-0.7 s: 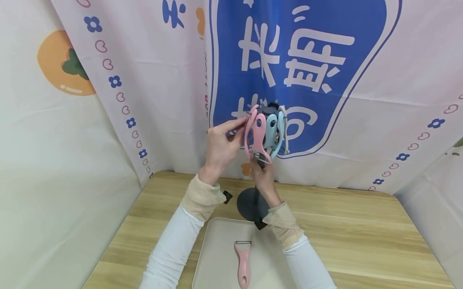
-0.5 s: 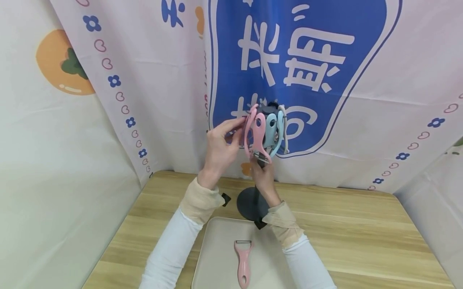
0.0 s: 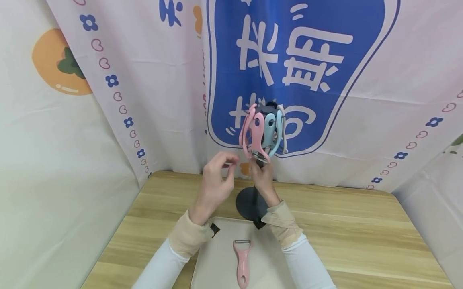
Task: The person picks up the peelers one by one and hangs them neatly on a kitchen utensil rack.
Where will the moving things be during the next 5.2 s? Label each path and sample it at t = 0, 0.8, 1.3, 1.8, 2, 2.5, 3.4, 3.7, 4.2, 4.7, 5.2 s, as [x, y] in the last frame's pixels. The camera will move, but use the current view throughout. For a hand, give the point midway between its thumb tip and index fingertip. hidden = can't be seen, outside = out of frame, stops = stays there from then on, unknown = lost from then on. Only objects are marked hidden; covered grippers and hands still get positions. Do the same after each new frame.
pink peeler: [242, 262] [242, 262] [244, 266] [244, 269] [245, 268] [250, 241] [239, 184] [232, 166] [224, 141] [233, 121] [242, 111]
left hand: [231, 163] [240, 240] [242, 265] [239, 266] [239, 264] [246, 242] [236, 183] [227, 164] [218, 141] [227, 121] [235, 113]

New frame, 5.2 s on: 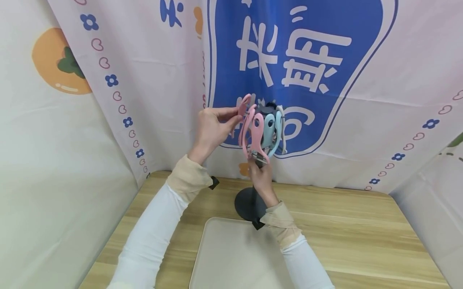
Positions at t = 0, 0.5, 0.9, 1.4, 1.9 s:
pink peeler: [242, 112] [250, 107] [254, 106] stops
left hand: [235, 114] [240, 112] [243, 113] [244, 117] [241, 119]

